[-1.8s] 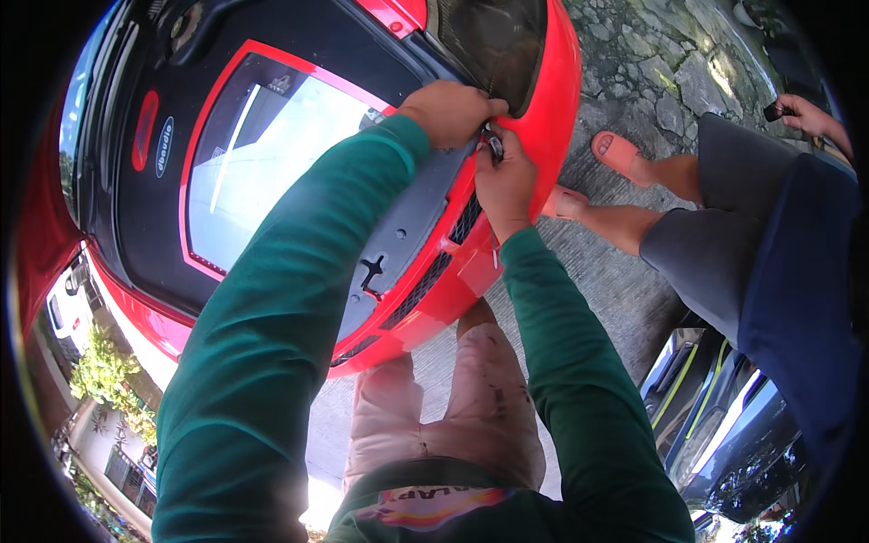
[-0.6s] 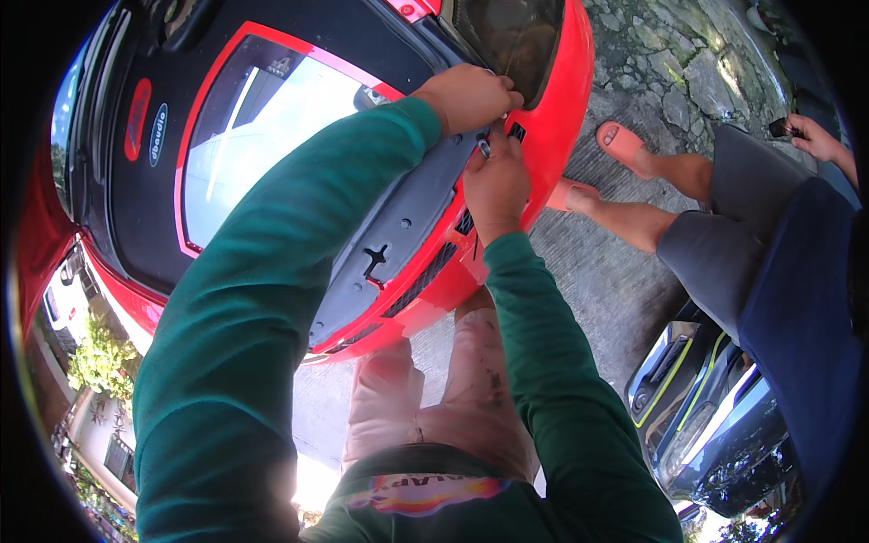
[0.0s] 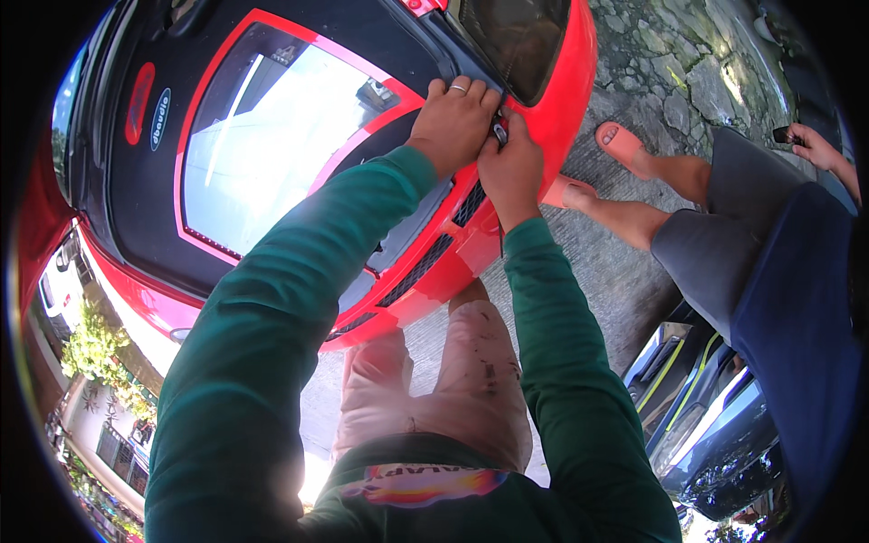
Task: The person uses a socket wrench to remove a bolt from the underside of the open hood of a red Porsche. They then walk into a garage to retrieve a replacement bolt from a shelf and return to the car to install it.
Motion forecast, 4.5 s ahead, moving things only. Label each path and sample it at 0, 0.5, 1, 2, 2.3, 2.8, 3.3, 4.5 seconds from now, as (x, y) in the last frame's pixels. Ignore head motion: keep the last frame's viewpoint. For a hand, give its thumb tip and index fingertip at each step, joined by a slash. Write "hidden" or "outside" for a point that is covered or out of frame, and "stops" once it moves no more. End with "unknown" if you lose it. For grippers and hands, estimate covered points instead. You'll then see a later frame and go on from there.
socket wrench: (500, 133) (497, 145) (495, 135) (505, 116) (497, 121) (509, 120) (518, 128) (502, 151)
left hand: (484, 129)/(487, 104) (470, 144)/(469, 112) (467, 141)/(463, 110) (447, 182)/(449, 171) (448, 143)/(452, 128) (464, 141)/(462, 122) (476, 155)/(469, 129) (480, 161)/(465, 127)
right hand: (493, 137)/(506, 107) (493, 150)/(501, 119) (484, 135)/(497, 112) (490, 122)/(501, 111) (490, 128)/(500, 116) (499, 122)/(508, 109) (507, 126)/(513, 123) (493, 154)/(500, 122)

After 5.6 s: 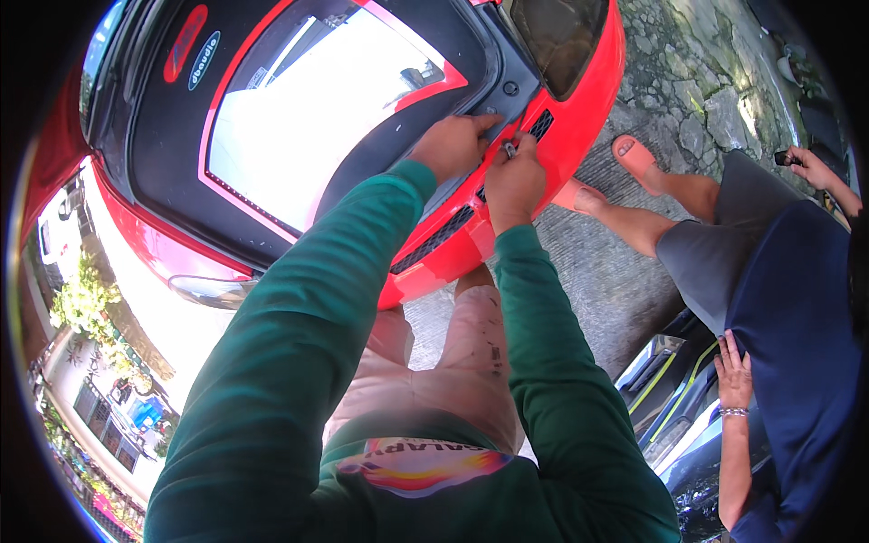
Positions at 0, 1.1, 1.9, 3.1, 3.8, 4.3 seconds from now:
socket wrench: (509, 149) (456, 193) (469, 190) (506, 166) (420, 329) hidden
left hand: (484, 145)/(496, 118) (374, 270)/(382, 249) (422, 208)/(437, 189) (463, 147)/(484, 155) (322, 367)/(324, 355) (297, 395)/(300, 383)
right hand: (499, 152)/(515, 142) (452, 194)/(465, 179) (459, 193)/(466, 172) (495, 171)/(501, 153) (413, 335)/(415, 320) (329, 354)/(324, 326)

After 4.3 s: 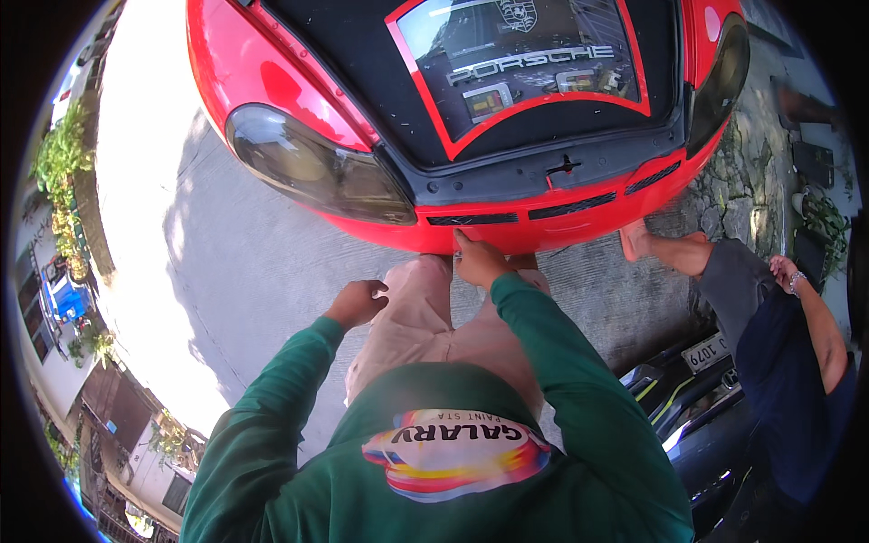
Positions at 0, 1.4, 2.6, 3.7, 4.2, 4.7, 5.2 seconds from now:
socket wrench: hidden hidden (557, 390) (598, 292) hidden hidden hidden
right hand: (462, 261)/(462, 228) (581, 352)/(581, 345) (555, 391)/(560, 393) (615, 245)/(592, 248) unknown

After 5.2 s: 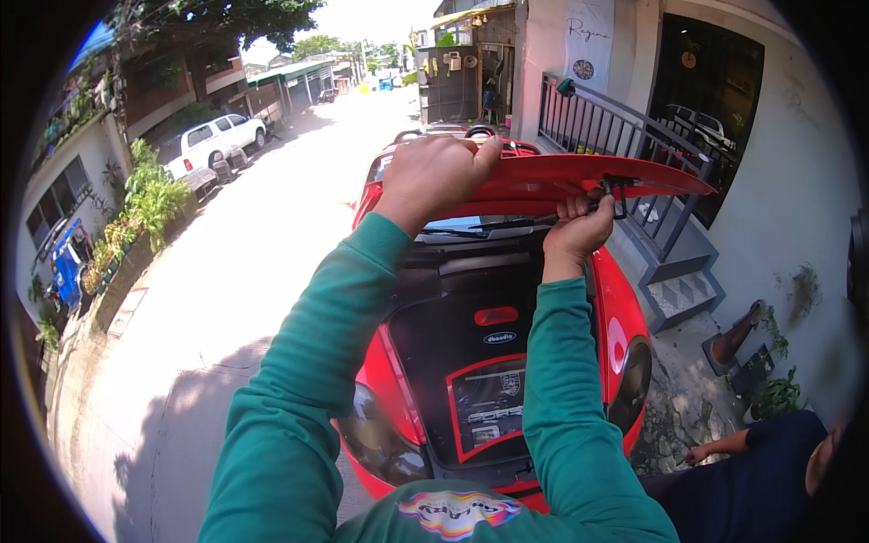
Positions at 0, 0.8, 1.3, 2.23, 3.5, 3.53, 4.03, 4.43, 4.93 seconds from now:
socket wrench: (577, 209) (590, 318) (648, 257) (622, 130) stops
red Porsche hood: (530, 183) (517, 162) (519, 136) (501, 123) stops
left hand: (493, 146)/(465, 164) (490, 102)/(465, 119) (489, 67)/(458, 59) (628, 121)/(630, 131) (619, 119)/(628, 132) (618, 118)/(627, 131) (618, 115)/(624, 127) stops
right hand: (608, 197)/(591, 196) (597, 311)/(593, 311) (660, 271)/(656, 267) (630, 142)/(624, 134) (628, 146)/(616, 151) (626, 144)/(616, 149) (617, 139)/(611, 144) stops

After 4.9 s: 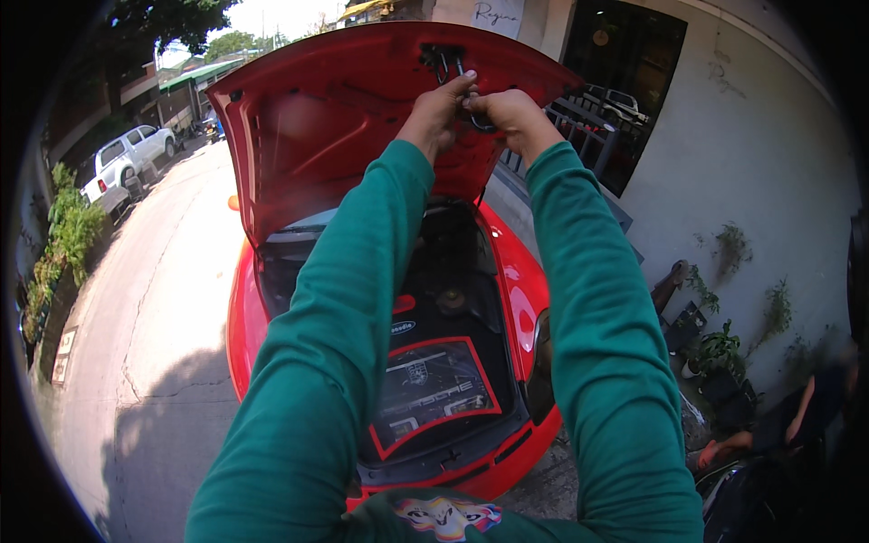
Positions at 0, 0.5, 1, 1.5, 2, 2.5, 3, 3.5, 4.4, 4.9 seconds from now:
socket wrench: (471, 98) (468, 68) (471, 70) (489, 66) (480, 77) (473, 72) (456, 67) (456, 62) (476, 66) (479, 64)
left hand: (468, 80)/(476, 88) (476, 71)/(479, 80) (471, 69)/(478, 75) (474, 66)/(484, 72) (484, 76)/(491, 84) (486, 72)/(497, 76) (448, 70)/(461, 76) (459, 62)/(471, 66) (466, 48)/(464, 50) (465, 43)/(466, 47)
right hand: (464, 100)/(465, 107) (474, 90)/(479, 94) (476, 96)/(476, 98) (477, 89)/(473, 95) (485, 94)/(478, 103) (483, 102)/(487, 105) (462, 95)/(468, 99) (473, 80)/(476, 85) (505, 82)/(503, 84) (501, 83)/(500, 86)

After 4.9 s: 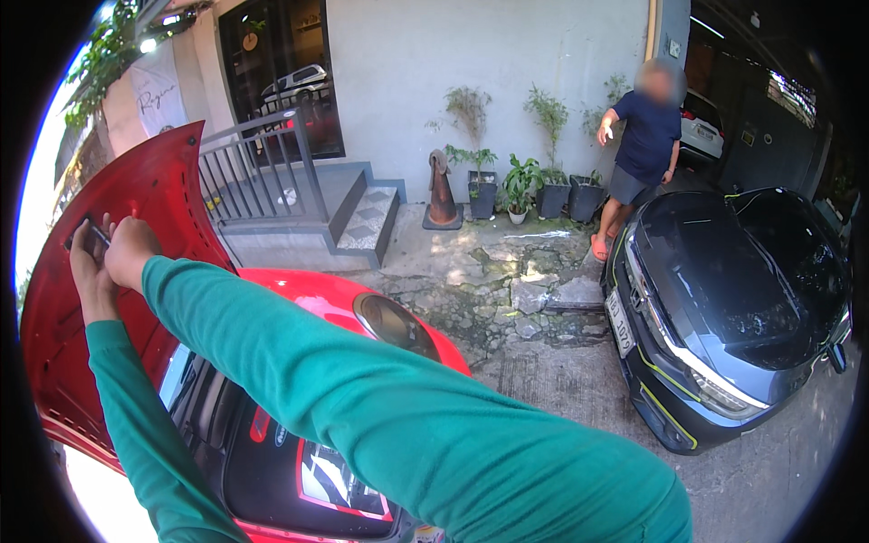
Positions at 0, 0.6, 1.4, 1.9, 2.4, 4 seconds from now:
socket wrench: (102, 236) (102, 237) (156, 307) (313, 449) outside hidden
left hand: (87, 222)/(92, 222) (87, 234)/(98, 223) (132, 301)/(142, 287) (189, 450)/(186, 439) unknown
right hand: (116, 246)/(120, 245) (120, 254)/(125, 241) (174, 316)/(187, 330) (351, 448)/(349, 442) outside unknown

